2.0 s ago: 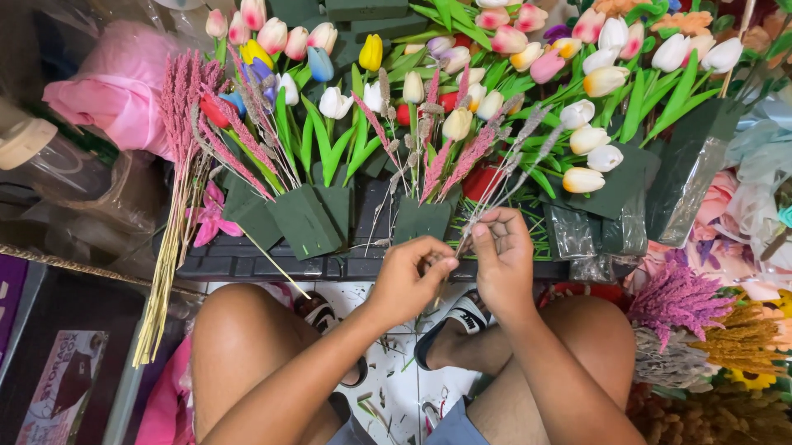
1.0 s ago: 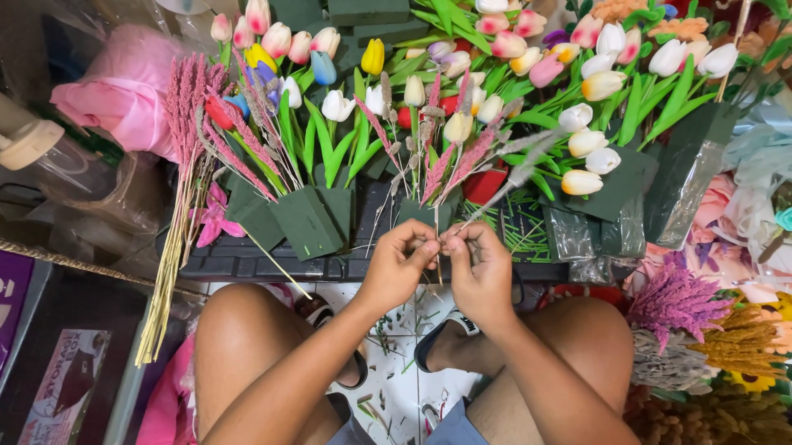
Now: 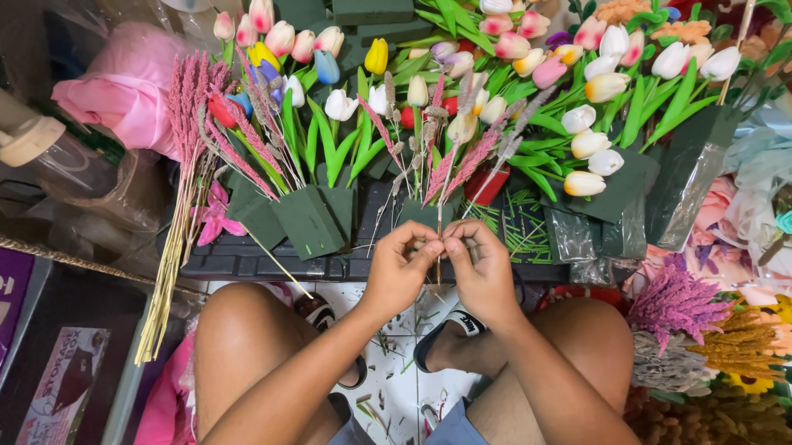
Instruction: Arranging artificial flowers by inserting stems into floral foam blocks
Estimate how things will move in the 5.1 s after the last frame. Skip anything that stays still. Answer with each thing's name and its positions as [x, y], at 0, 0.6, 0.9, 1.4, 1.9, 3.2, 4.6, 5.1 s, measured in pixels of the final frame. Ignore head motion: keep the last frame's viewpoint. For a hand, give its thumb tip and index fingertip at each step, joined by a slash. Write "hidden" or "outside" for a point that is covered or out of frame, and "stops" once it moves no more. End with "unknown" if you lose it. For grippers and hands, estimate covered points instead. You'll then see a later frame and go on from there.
foam block arrangement with blue, purple and red tulips: [275, 161] [275, 161] [275, 161] [275, 161] [275, 161] [403, 231] [422, 225] [423, 222]
gray dried flower sprigs: [497, 167] [584, 203] [631, 206] [522, 163] [517, 193] [518, 200] stops
left hand: [439, 241]/[438, 240] [445, 254]/[446, 256] [380, 203]/[384, 205] [442, 247]/[446, 243] [295, 204]/[254, 197] [378, 284]/[368, 255] [395, 295]/[392, 260] [397, 295]/[391, 260]
right hand: [452, 236]/[449, 241] [473, 252]/[461, 257] [528, 256]/[512, 256] [464, 238]/[465, 241] [470, 228]/[472, 223] [461, 227]/[464, 211] [450, 233]/[452, 230] [445, 242]/[451, 232]

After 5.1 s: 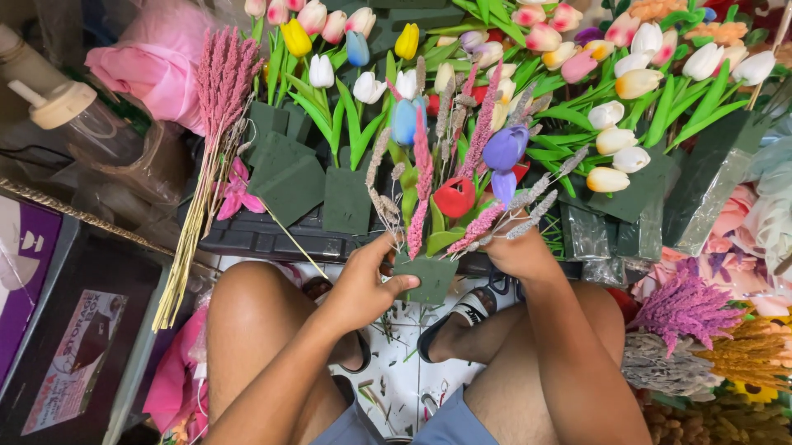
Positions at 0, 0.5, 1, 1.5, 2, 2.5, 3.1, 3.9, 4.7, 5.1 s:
foam block arrangement with blue, purple and red tulips: [443, 208] [455, 215] [454, 213] [456, 213] [430, 192] [414, 172] [343, 153] [412, 180] [422, 180] [421, 178]
left hand: [411, 279]/[408, 245] [420, 282]/[414, 248] [421, 286]/[418, 249] [419, 285]/[417, 249] [402, 257]/[391, 225] [397, 250]/[383, 218] [363, 221]/[353, 194] [389, 240]/[380, 213] [388, 236]/[383, 213] [390, 242]/[389, 213]
right hand: [462, 230]/[470, 219] [462, 228]/[467, 216] [466, 214]/[468, 203] [466, 215]/[466, 206] [463, 210]/[462, 201] [430, 247]/[429, 220] [432, 227]/[435, 222] [418, 226]/[428, 231] [391, 234]/[399, 232] [395, 232]/[399, 234]

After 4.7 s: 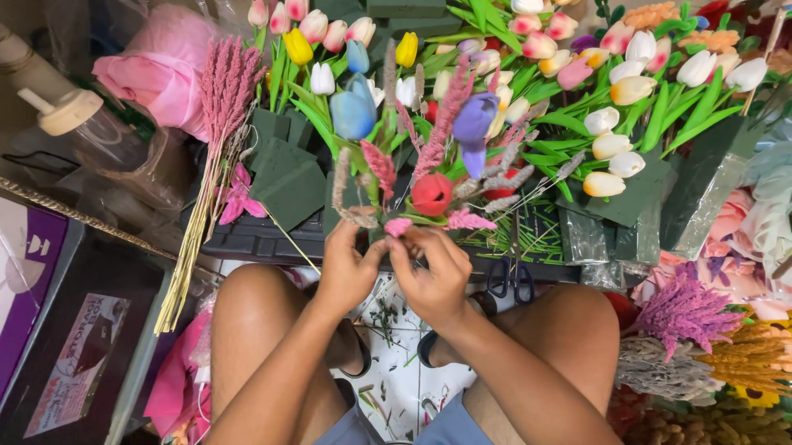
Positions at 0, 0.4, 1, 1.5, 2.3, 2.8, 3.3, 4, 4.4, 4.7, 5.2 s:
foam block arrangement with blue, purple and red tulips: [421, 183] [421, 181] [403, 177] [412, 186] [405, 184] [403, 174] [422, 169] [471, 204] [504, 309] [509, 329] [508, 330]
left hand: [388, 239]/[383, 215] [390, 245]/[389, 216] [392, 253]/[385, 222] [407, 269]/[402, 241] [400, 269]/[399, 237] [396, 245]/[381, 217] [391, 245]/[379, 221] [366, 248]/[381, 220] [373, 263]/[406, 251] [383, 271]/[422, 265] [383, 265]/[425, 269]
right hand: [391, 236]/[398, 234] [394, 235]/[399, 236] [448, 207]/[441, 205] [436, 225]/[432, 197] [430, 234]/[427, 208] [433, 234]/[425, 216] [475, 229]/[470, 216] [571, 229]/[548, 197] [644, 184]/[638, 190] [477, 269]/[482, 281] [469, 279]/[494, 277]

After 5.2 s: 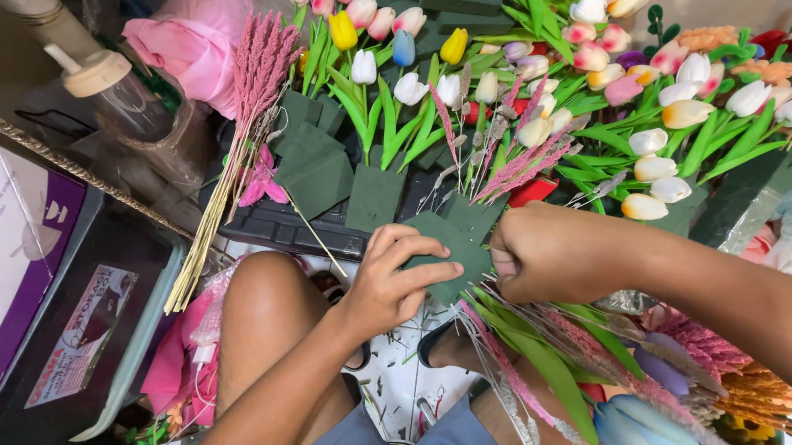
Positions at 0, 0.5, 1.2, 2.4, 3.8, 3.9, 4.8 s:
foam block arrangement with blue, purple and red tulips: [544, 344] [543, 342] [463, 163] [452, 197] [473, 202] [471, 199] [504, 212]
left hand: [417, 264]/[461, 273] [415, 266]/[459, 274] [418, 239]/[406, 214] [433, 246]/[430, 223] [426, 259]/[430, 233] [427, 261]/[431, 234] [442, 260]/[438, 233]
right hand: [504, 287]/[530, 287] [500, 283]/[524, 285] [706, 39]/[676, 46] [486, 239]/[483, 220] [522, 246]/[518, 247] [530, 240]/[522, 237] [568, 247]/[571, 233]

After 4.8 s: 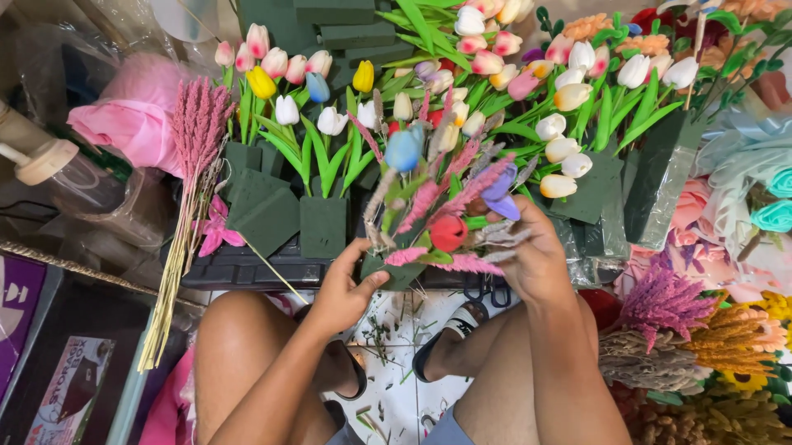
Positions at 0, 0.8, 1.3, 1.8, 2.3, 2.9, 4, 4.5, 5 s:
foam block arrangement with blue, purple and red tulips: [436, 216] [483, 203] [512, 227] [514, 225] [505, 222] [510, 224] [493, 211] [484, 171] [449, 165]
left hand: [390, 272]/[382, 248] [414, 275]/[407, 246] [460, 298]/[437, 264] [460, 298]/[439, 265] [453, 295]/[434, 264] [453, 295]/[434, 264] [455, 294]/[429, 256] [422, 278]/[417, 266] [427, 278]/[412, 241]
right hand: [499, 237]/[500, 224] [417, 293]/[420, 238] [430, 298]/[421, 276] [451, 290]/[448, 270] [452, 293]/[451, 270] [451, 297]/[453, 271] [409, 292]/[425, 247] [417, 275]/[445, 237] [402, 279]/[447, 240]

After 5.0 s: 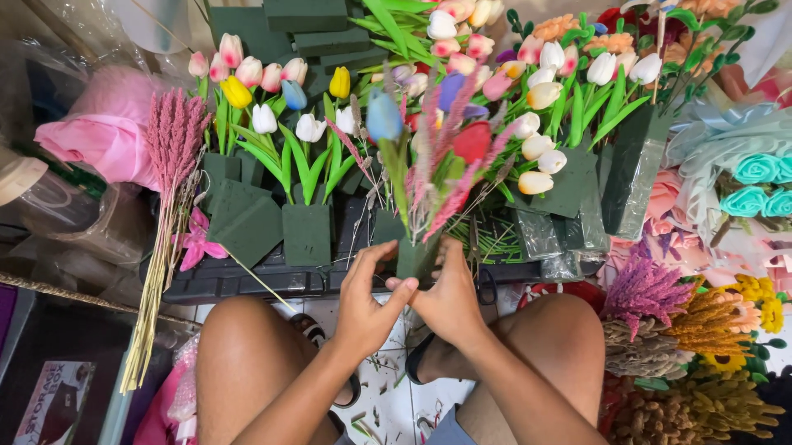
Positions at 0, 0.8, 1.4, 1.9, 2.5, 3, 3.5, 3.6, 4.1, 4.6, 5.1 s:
foam block arrangement with blue, purple and red tulips: [428, 167] [395, 173] [389, 174] [387, 174] [389, 176] [312, 167] [291, 171] [286, 169] [277, 163] [270, 163] [261, 162]
foam block arrangement with cream tulips and pink spikes: [402, 175] [402, 175] [402, 175] [402, 175] [402, 175] [402, 175] [406, 181] [406, 180] [405, 181] [421, 179] [413, 183]
left hand: [412, 280]/[395, 244] [365, 244]/[367, 223] [359, 247]/[362, 226] [360, 248]/[363, 226] [360, 248]/[364, 226] [306, 239]/[302, 216] [290, 243]/[285, 219] [290, 241]/[284, 216] [281, 242]/[276, 220] stops
right hand: [387, 282]/[431, 241] [406, 272]/[432, 233] [407, 273]/[429, 236] [406, 272]/[426, 235] [403, 273]/[423, 236] [403, 275]/[415, 245] [399, 247]/[419, 236] [402, 247]/[419, 235] [405, 249]/[415, 234] [412, 247]/[427, 228] [409, 244]/[424, 225]

